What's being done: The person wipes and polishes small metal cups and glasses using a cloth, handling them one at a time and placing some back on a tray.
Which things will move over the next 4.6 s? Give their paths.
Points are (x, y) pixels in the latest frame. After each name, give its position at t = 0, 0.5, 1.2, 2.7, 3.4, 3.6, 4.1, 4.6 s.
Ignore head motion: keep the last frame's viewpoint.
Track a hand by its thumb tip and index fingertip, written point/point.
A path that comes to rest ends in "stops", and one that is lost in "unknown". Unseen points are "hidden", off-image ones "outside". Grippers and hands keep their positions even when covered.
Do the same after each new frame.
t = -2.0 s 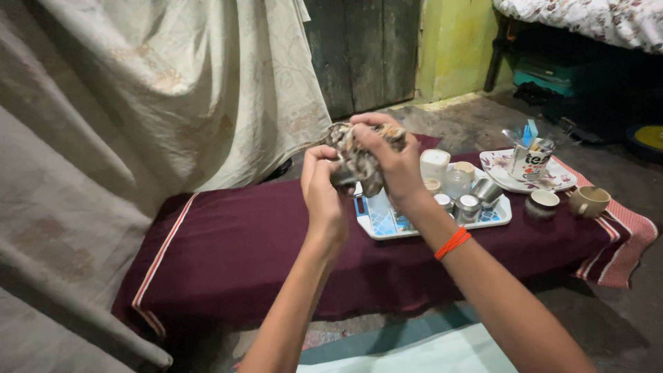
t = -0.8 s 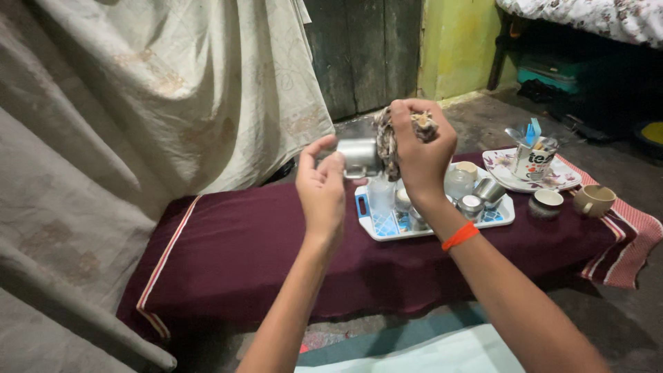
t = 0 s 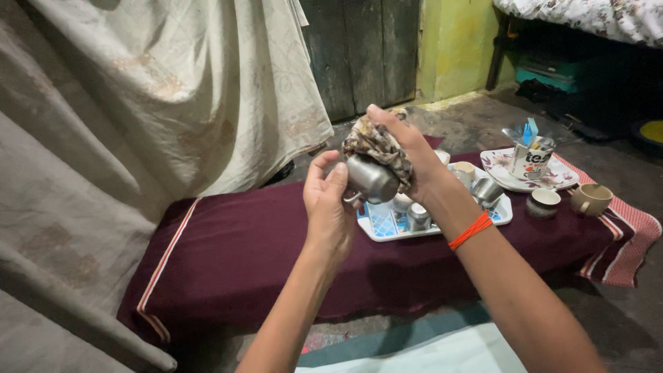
small steel cup with handle: (370, 179) (364, 197) (328, 161) (366, 185) (361, 176) (359, 174) (349, 174) (328, 164)
brown patterned wiping cloth: (377, 145) (368, 159) (348, 190) (379, 159) (382, 162) (386, 151) (377, 159) (360, 160)
left hand: (340, 165)/(336, 155) (340, 153)/(360, 156) (296, 139)/(294, 137) (350, 148)/(356, 157) (343, 150)/(347, 155) (335, 147)/(347, 155) (314, 151)/(347, 146) (291, 156)/(322, 147)
right hand: (376, 108)/(363, 125) (374, 126)/(367, 127) (367, 166)/(342, 163) (379, 128)/(376, 141) (390, 129)/(378, 138) (404, 118)/(393, 127) (376, 129)/(366, 138) (377, 128)/(363, 129)

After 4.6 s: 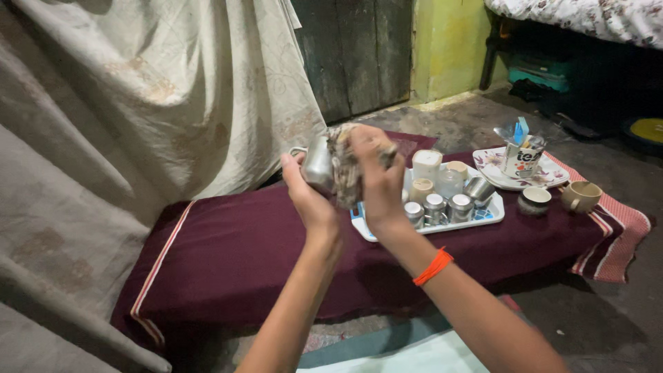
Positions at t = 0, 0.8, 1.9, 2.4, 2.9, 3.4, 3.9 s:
small steel cup with handle: (319, 166) (343, 159) (338, 172) (347, 184) (336, 177) (327, 168) (339, 157)
brown patterned wiping cloth: (350, 162) (373, 155) (376, 127) (367, 156) (366, 151) (367, 150) (372, 137)
left hand: (282, 159)/(313, 148) (301, 146)/(332, 144) (287, 151)/(329, 171) (313, 149)/(337, 186) (281, 158)/(326, 155) (287, 162)/(327, 163) (322, 149)/(350, 155)
right hand: (365, 129)/(353, 131) (383, 123)/(371, 128) (387, 96)/(374, 107) (373, 124)/(362, 132) (381, 120)/(370, 132) (356, 147)/(366, 136) (354, 129)/(365, 117)

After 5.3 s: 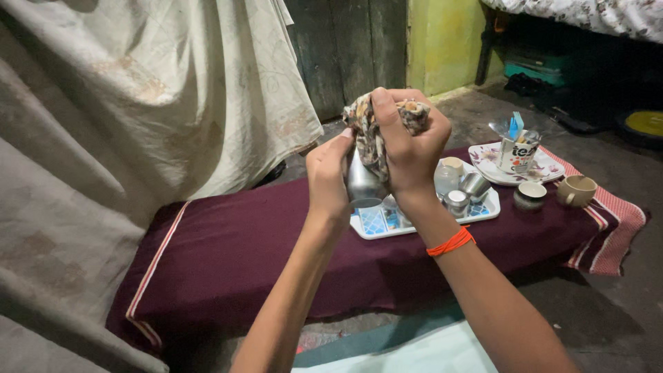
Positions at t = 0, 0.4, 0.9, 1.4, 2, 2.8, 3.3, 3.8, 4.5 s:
small steel cup with handle: (366, 180) (359, 180) (357, 176) (363, 190) (358, 194) (350, 194) (345, 183) (345, 157) (303, 153)
brown patterned wiping cloth: (375, 126) (378, 126) (385, 130) (371, 148) (375, 161) (374, 160) (358, 159) (364, 129) (328, 125)
left hand: (345, 132)/(367, 142) (329, 144)/(348, 142) (319, 137)/(339, 150) (325, 135)/(350, 155) (332, 146)/(346, 172) (306, 145)/(341, 175) (324, 147)/(342, 159) (318, 136)/(359, 151) (342, 166)/(304, 128)
right hand: (381, 94)/(377, 101) (393, 97)/(384, 103) (398, 108)/(390, 111) (360, 132)/(357, 130) (389, 134)/(380, 139) (389, 139)/(378, 142) (354, 128)/(352, 134) (374, 88)/(374, 101) (341, 163)/(321, 114)

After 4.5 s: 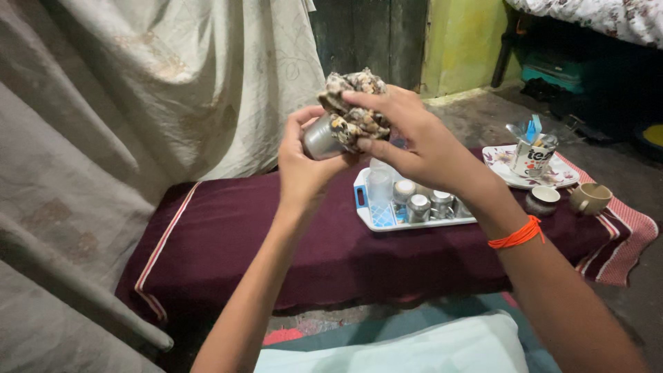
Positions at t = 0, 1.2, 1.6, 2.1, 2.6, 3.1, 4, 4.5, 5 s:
small steel cup with handle: (324, 136) (311, 159) (313, 154) (323, 153) (327, 146) (331, 157) (338, 145) (332, 143) (340, 163)
brown patterned wiping cloth: (354, 108) (335, 168) (345, 165) (357, 172) (336, 170) (364, 178) (362, 174) (352, 162) (359, 175)
left hand: (363, 152)/(327, 110) (283, 134)/(314, 142) (289, 135)/(306, 126) (311, 149)/(317, 119) (315, 105)/(316, 128) (328, 132)/(330, 117) (316, 119)/(324, 125) (316, 129)/(335, 116) (324, 134)/(328, 151)
right hand: (364, 148)/(349, 96) (357, 173)/(336, 153) (350, 162)/(338, 153) (358, 158)/(340, 164) (356, 169)/(347, 157) (358, 169)/(338, 159) (361, 164)/(349, 156) (372, 165)/(361, 149) (372, 176)/(361, 170)

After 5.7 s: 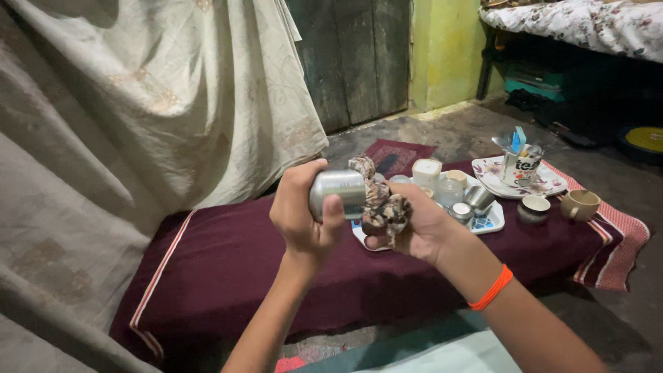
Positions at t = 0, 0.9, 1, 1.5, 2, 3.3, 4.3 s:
small steel cup with handle: (338, 194) (337, 196) (335, 194) (349, 194) (337, 190) (360, 186) (334, 189)
brown patterned wiping cloth: (381, 202) (358, 217) (362, 211) (388, 206) (358, 214) (411, 188) (404, 177)
left hand: (336, 189)/(323, 163) (312, 160)/(341, 173) (311, 164)/(339, 171) (340, 190)/(343, 162) (325, 170)/(333, 159) (371, 222)/(341, 180) (344, 210)/(316, 173)
right hand: (380, 183)/(362, 192) (375, 215)/(366, 204) (376, 213)/(365, 198) (389, 185)/(366, 185) (373, 215)/(362, 208) (426, 174)/(400, 185) (420, 162)/(404, 161)

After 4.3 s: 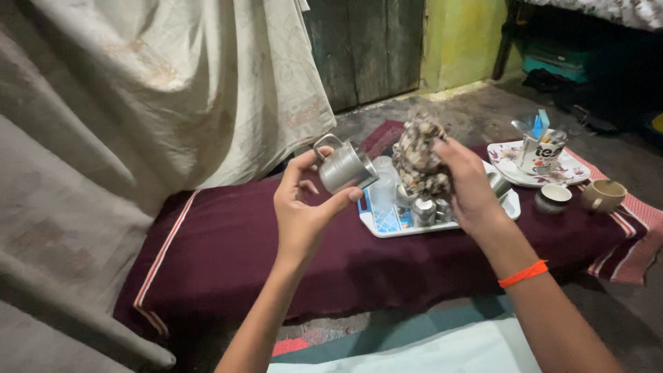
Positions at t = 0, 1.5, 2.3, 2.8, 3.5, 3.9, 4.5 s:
small steel cup with handle: (346, 170) (230, 209) (179, 231) (184, 210) (183, 230) (189, 238) (189, 242)
brown patterned wiping cloth: (422, 159) (230, 193) stops
left hand: (356, 192)/(327, 152) (210, 214)/(229, 209) (172, 245)/(167, 231) (174, 221)/(172, 215) (173, 238)/(170, 236) (177, 245)/(179, 246) (184, 251)/(179, 245)
right hand: (438, 144)/(420, 142) (255, 229)/(223, 195) (186, 248)/(174, 210) (190, 226)/(186, 194) (190, 243)/(189, 211) (195, 251)/(197, 221) (201, 254)/(201, 227)

